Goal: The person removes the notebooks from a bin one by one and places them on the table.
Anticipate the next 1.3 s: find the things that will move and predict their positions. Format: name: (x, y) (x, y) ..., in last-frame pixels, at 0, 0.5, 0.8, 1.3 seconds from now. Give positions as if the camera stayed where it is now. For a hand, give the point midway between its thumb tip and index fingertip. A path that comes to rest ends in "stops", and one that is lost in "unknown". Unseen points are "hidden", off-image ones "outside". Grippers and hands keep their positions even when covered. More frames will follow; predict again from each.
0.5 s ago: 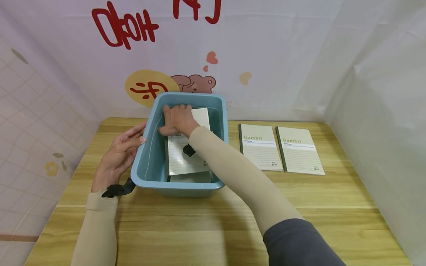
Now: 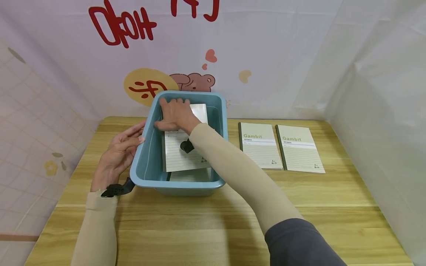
cream Gambit notebook with dark spine: (186, 138) (183, 135) (180, 132) (182, 120)
right hand: (158, 113) (153, 106) (149, 102) (147, 85)

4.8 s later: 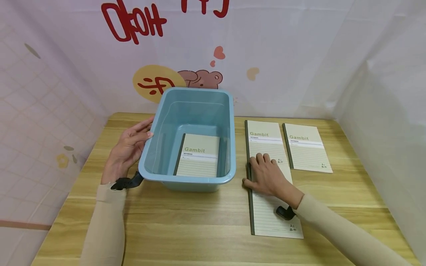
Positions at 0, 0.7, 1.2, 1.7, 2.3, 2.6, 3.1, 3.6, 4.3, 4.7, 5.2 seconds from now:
right hand: (249, 173) (247, 171) (249, 153) (248, 128) (228, 105) (215, 96) (188, 101) (180, 106) (178, 120) (177, 127) (177, 132)

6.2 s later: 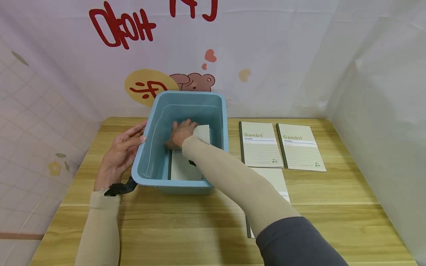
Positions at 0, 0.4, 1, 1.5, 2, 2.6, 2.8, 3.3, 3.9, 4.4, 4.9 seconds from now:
cream Gambit notebook with dark spine: (190, 154) (190, 150) (191, 141) (187, 137) (184, 130) (184, 121) (187, 116) (206, 103) (257, 119) (290, 150) (316, 180)
right hand: (170, 134) (169, 133) (166, 122) (161, 115) (156, 99) (152, 87) (155, 79) (175, 61) (237, 87) (271, 123) (289, 152)

